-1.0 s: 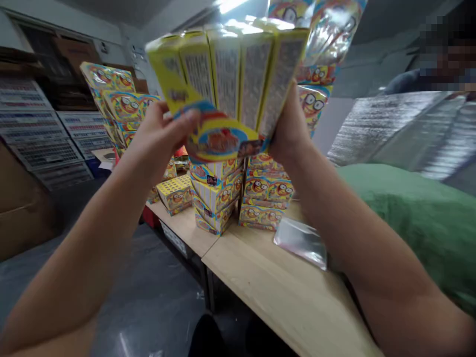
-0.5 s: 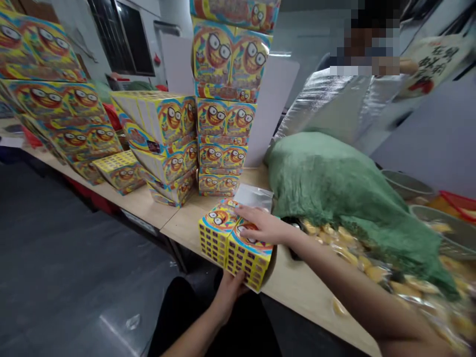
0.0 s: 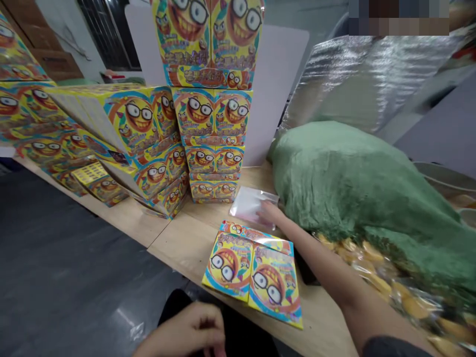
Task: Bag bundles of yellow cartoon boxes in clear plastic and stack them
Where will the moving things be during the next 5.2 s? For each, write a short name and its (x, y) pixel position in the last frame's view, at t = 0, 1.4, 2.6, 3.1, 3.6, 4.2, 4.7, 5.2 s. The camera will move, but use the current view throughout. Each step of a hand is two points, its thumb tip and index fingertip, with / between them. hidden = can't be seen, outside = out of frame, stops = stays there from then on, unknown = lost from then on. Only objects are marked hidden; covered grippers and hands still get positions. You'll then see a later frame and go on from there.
clear plastic bag: hidden (255, 207) (260, 185) (328, 121) outside outside outside outside
left hand: (227, 334)/(222, 347) (244, 195)/(242, 206) unknown
right hand: (259, 212)/(260, 209) (256, 202)/(257, 206) (276, 168)/(273, 172) (395, 75)/(378, 87) (156, 306)/(170, 316) (113, 341)/(114, 324) (106, 351)/(89, 346) (129, 326)/(129, 324)

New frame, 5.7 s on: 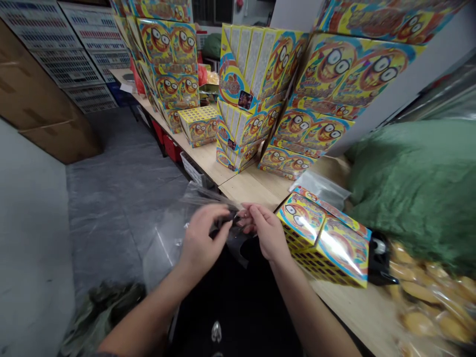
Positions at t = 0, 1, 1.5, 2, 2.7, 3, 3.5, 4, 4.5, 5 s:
clear plastic bag: (201, 238) (225, 259) (219, 255) (215, 261) (224, 252) (219, 252) (212, 257) (213, 254) (219, 247) (224, 246)
left hand: (230, 222)/(231, 207) (226, 210)/(227, 209) (232, 217)/(239, 214) (228, 214)/(231, 213) (228, 214)/(231, 215) (230, 226)/(239, 218) (211, 193)/(196, 173) (226, 203)/(225, 195) (229, 210)/(233, 208) (227, 212)/(232, 212)
right hand: (250, 205)/(242, 206) (244, 210)/(242, 206) (240, 213)/(233, 217) (233, 214)/(229, 211) (242, 212)/(238, 214) (227, 217)/(227, 202) (244, 209)/(236, 218) (231, 208)/(235, 188) (234, 212)/(230, 206) (241, 208)/(238, 211)

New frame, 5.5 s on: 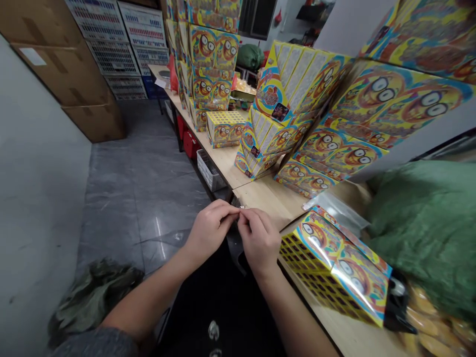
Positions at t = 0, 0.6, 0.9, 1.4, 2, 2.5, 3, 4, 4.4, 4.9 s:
clear plastic bag: (227, 248) (218, 218) (167, 228) (136, 236) (141, 238) (218, 262) (321, 284) (359, 270) (348, 274) (323, 265)
left hand: (238, 215)/(244, 215) (175, 201)/(176, 199) (94, 218)/(91, 219) (86, 235)/(93, 234) (82, 235)/(82, 232) (248, 285)/(258, 266) (331, 223)/(316, 217) (344, 214)/(333, 211) (334, 215)/(324, 213) (325, 211)/(314, 208)
right hand: (245, 216)/(238, 212) (287, 191)/(288, 192) (240, 196)/(241, 191) (169, 233)/(154, 213) (193, 240)/(191, 220) (257, 242)/(249, 242) (390, 288)/(380, 285) (438, 292)/(436, 296) (435, 299)/(407, 283) (418, 299)/(399, 284)

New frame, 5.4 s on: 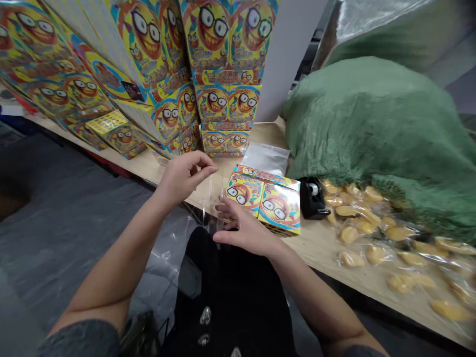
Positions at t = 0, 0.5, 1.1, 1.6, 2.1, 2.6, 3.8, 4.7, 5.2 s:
clear plastic bag: (197, 228) (181, 220) (158, 238) (138, 245) (152, 260) (127, 290) (134, 283) (201, 261) (256, 219)
left hand: (217, 169)/(212, 170) (189, 159)/(185, 163) (150, 239)/(143, 234) (139, 247)/(137, 239) (138, 245)/(148, 244) (146, 244)/(155, 242) (153, 252)/(159, 254) (186, 206)/(186, 199) (243, 168)/(239, 167)
right hand: (211, 238)/(218, 195) (207, 233)/(207, 211) (177, 222)/(174, 218) (143, 250)/(129, 225) (156, 238)/(142, 232) (148, 253)/(140, 251) (158, 237)/(160, 244) (248, 219)/(252, 208) (305, 190)/(299, 190)

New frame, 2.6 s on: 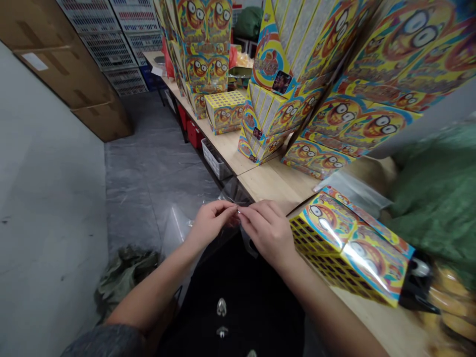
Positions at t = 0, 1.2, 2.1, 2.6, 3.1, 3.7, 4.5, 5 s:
bundle of yellow cartoon boxes: (350, 245) (350, 245) (350, 245) (350, 245) (350, 245) (350, 245) (350, 245) (348, 229)
clear plastic bag: (216, 233) (220, 231) (288, 253) (346, 252) (344, 242) (338, 241) stops
left hand: (238, 208)/(239, 210) (243, 218)/(242, 222) (302, 199)/(293, 192) (362, 192)/(346, 188) (351, 184)/(336, 183) (347, 184)/(334, 184) (344, 185)/(329, 183) (351, 193)/(333, 178)
right hand: (244, 216)/(236, 211) (250, 208)/(249, 215) (362, 248)/(361, 240) (445, 263)/(422, 256) (427, 242)/(428, 244) (418, 238)/(420, 237) (414, 239)/(425, 235) (367, 235)/(378, 213)

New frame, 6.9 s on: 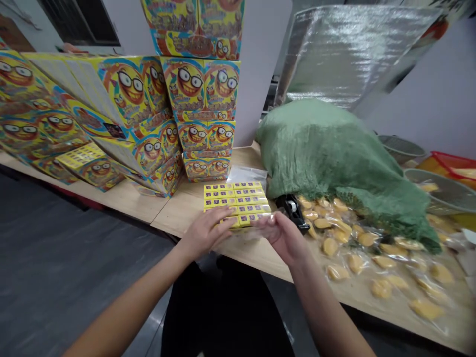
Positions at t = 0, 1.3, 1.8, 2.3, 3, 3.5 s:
bundle of yellow cartoon boxes: (237, 205) (225, 216) (225, 216) (225, 216) (234, 204) (253, 223)
clear plastic bag: (239, 216) (214, 204) (224, 204) (233, 220) (234, 208) (250, 227)
left hand: (225, 234)/(233, 224) (209, 181)/(218, 178) (208, 184)/(213, 184) (206, 235)/(212, 235) (207, 172)/(214, 180) (234, 195)/(232, 185)
right hand: (278, 210)/(270, 222) (214, 180)/(210, 178) (254, 163)/(251, 169) (309, 323)/(315, 302) (271, 223)/(269, 227) (255, 188)/(255, 191)

